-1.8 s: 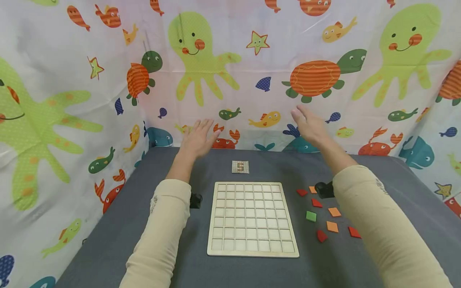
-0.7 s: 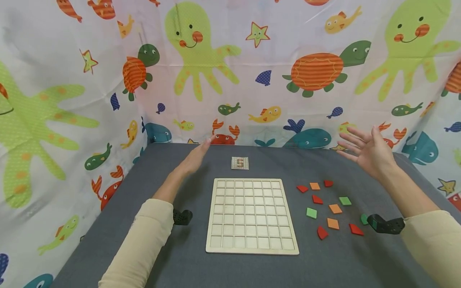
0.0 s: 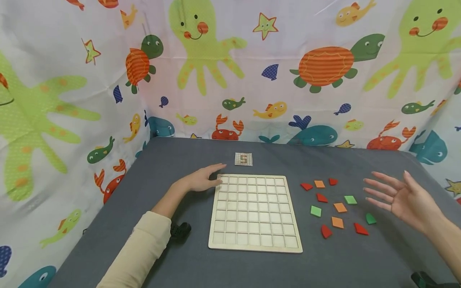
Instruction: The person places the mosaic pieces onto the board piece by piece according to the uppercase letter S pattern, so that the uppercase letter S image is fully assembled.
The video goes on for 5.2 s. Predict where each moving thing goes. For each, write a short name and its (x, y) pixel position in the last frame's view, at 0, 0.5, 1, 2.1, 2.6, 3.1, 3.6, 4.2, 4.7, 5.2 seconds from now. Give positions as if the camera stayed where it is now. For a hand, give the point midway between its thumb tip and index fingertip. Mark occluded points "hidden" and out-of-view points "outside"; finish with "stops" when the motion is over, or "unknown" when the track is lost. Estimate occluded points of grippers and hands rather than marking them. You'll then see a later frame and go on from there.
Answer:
red quarter-circle mosaic tile: (361, 229) (361, 229) (361, 229) (361, 227) (359, 226) (349, 227) (343, 234) (343, 231) (342, 230) (335, 215)
left hand: (226, 173) (229, 179) (227, 186) (224, 195) stops
right hand: (386, 171) (394, 194) (380, 204) (354, 223) (354, 222) (351, 222) (345, 223) (338, 229) (339, 229) (335, 210)

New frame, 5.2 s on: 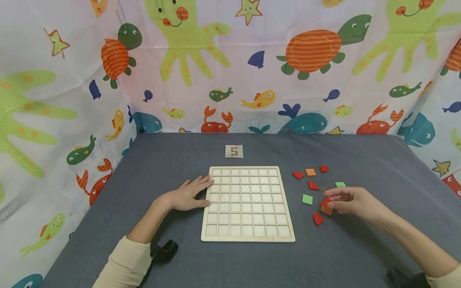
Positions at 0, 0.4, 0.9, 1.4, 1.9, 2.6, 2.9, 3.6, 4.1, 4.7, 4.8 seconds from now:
red quarter-circle mosaic tile: (326, 203) (315, 196) (308, 190) (296, 184) (282, 178) (268, 177) (259, 177) (255, 178) stops
right hand: (326, 198) (312, 191) (302, 186) (293, 180) (282, 178) (268, 176) (260, 176) (254, 177) (254, 177) (256, 170) (258, 167)

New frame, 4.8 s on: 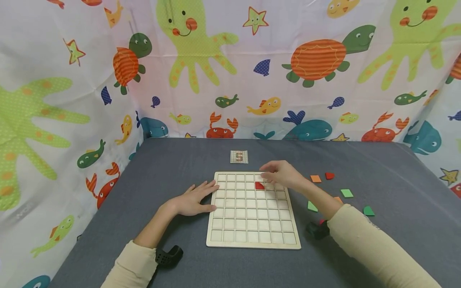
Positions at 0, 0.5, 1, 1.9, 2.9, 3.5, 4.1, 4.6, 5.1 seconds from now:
orange square mosaic tile: (337, 199) (337, 199) (337, 199) (337, 199) (337, 202) (337, 195) (322, 187) (304, 185) (284, 183)
right hand: (263, 172) (287, 161) (307, 162) (329, 181) (332, 198) (333, 194) (320, 185) (302, 183) (283, 181)

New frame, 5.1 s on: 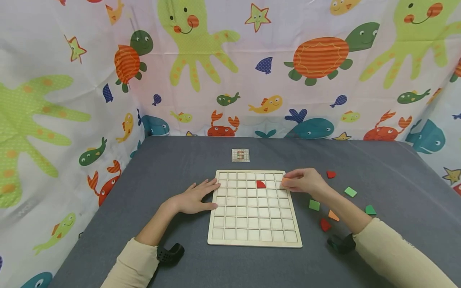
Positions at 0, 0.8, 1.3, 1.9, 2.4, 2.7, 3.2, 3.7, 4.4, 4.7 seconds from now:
orange square mosaic tile: (286, 182) (262, 182) (256, 181) (252, 183) stops
right hand: (284, 180) (262, 179) (256, 178) (254, 176) (254, 175) (255, 175) (255, 174) (267, 168) (293, 167) (303, 168)

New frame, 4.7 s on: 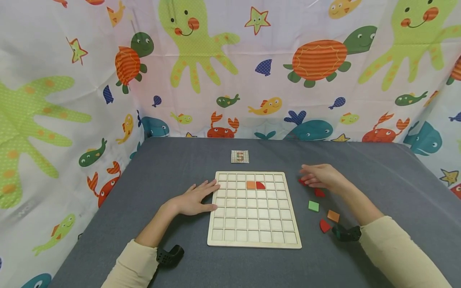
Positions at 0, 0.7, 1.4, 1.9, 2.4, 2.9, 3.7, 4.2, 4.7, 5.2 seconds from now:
red quarter-circle mosaic tile: (319, 193) (319, 193) (316, 192) (314, 192) (314, 191) (314, 186) (302, 182) (295, 181) (285, 182) (277, 182)
right hand: (302, 170) (313, 176) (315, 188) (312, 189) (312, 191) (312, 186) (300, 182) (293, 180) (284, 181) (276, 180)

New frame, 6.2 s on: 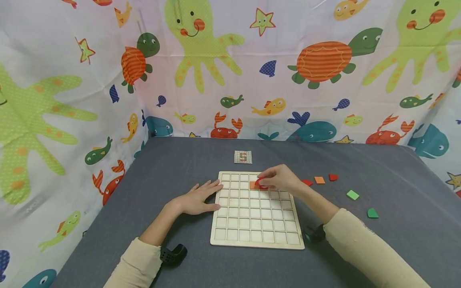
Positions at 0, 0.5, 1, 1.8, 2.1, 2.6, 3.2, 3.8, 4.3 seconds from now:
red quarter-circle mosaic tile: (259, 183) (252, 182) (245, 182) (244, 184) stops
right hand: (260, 180) (253, 179) (247, 179) (244, 181) (244, 181) (244, 180) (244, 181) (245, 175) (256, 164)

